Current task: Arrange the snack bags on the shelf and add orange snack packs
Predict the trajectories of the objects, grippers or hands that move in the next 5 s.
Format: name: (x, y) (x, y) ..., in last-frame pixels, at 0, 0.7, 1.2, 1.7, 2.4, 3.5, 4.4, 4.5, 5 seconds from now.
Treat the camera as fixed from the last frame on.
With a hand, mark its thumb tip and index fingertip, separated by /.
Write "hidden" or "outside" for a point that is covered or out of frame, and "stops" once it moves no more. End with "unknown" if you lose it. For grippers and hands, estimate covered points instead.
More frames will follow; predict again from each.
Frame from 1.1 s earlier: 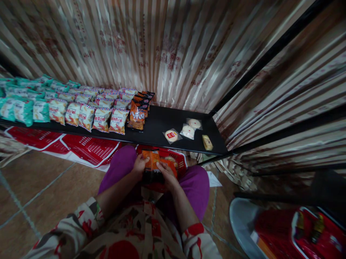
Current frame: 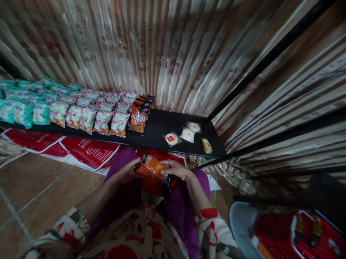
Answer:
orange and black snack bag: (152, 172) (154, 171) (154, 158) (156, 153) (156, 152) (147, 144) (151, 140) (148, 139) (143, 138)
left hand: (142, 158)/(148, 162) (146, 164)/(150, 161) (147, 156)/(152, 154) (150, 156)/(152, 153) (148, 156)/(149, 154) (143, 149)/(141, 147) (146, 146)/(146, 142) (146, 145)/(145, 141) (145, 145)/(145, 144)
right hand: (161, 173)/(157, 167) (159, 165)/(157, 156) (173, 151)/(184, 144) (160, 156)/(163, 149) (160, 152)/(161, 147) (150, 151)/(151, 147) (148, 150)/(154, 144) (146, 151)/(152, 144) (144, 152)/(144, 147)

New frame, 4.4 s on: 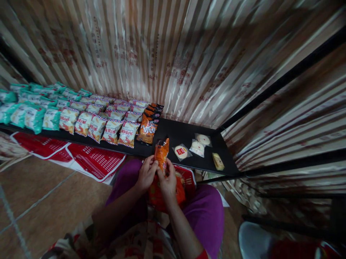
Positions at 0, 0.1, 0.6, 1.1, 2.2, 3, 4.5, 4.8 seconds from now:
orange and black snack bag: (162, 155) (159, 154) (154, 153) (154, 156) (154, 144) (149, 138) stops
left hand: (157, 161)/(157, 157) (157, 161)/(156, 155) (157, 162)/(155, 159) (156, 162)/(156, 158) (148, 152)/(144, 146) (145, 157)/(145, 145) (145, 146)/(143, 136) (144, 146)/(143, 136)
right hand: (159, 167)/(165, 159) (157, 168)/(162, 159) (156, 170)/(154, 163) (161, 165)/(160, 162) (153, 153)/(156, 149) (148, 144)/(152, 140) (163, 127)/(163, 126) (159, 121)/(158, 119)

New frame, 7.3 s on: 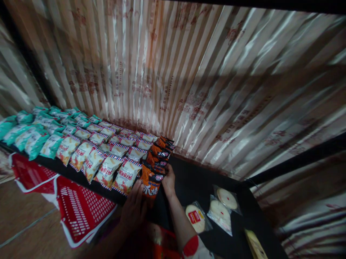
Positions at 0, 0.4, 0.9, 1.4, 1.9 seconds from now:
right hand: (164, 168)/(164, 165) (160, 175)/(160, 172) (160, 172)/(160, 170) (160, 188)/(160, 183) (152, 191)/(155, 185)

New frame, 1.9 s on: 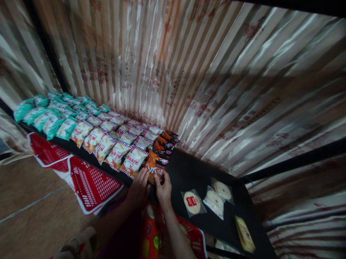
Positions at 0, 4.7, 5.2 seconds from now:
left hand: (148, 186)/(148, 175) (153, 178)/(156, 168) (153, 178)/(156, 169)

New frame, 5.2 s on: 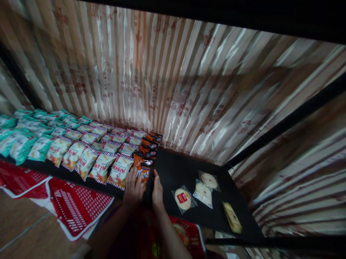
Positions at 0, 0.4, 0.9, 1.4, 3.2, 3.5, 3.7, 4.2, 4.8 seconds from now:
left hand: (141, 182)/(142, 172) (138, 204)/(139, 190) (136, 201)/(136, 187) (138, 201)/(136, 188) (138, 197)/(136, 185) (139, 196)/(136, 184) (140, 197)/(136, 184) (144, 215)/(146, 201) outside/(160, 253)
right hand: (157, 175)/(154, 169) (146, 186)/(150, 176) (153, 179)/(152, 170) (157, 173)/(154, 166) unknown

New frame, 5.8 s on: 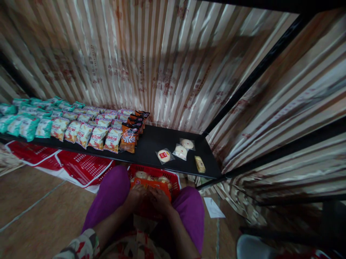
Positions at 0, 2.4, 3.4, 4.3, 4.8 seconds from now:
flat orange snack pack with yellow label: (150, 194) (140, 192) (146, 180) (151, 180) (154, 179)
left hand: (144, 193)/(148, 195) (144, 198)/(145, 197) (146, 180)/(148, 176) (150, 179)/(149, 176) unknown
right hand: (150, 200)/(148, 188) (140, 216)/(140, 198) (154, 188)/(155, 182) (153, 190)/(152, 184) (152, 191)/(151, 186)

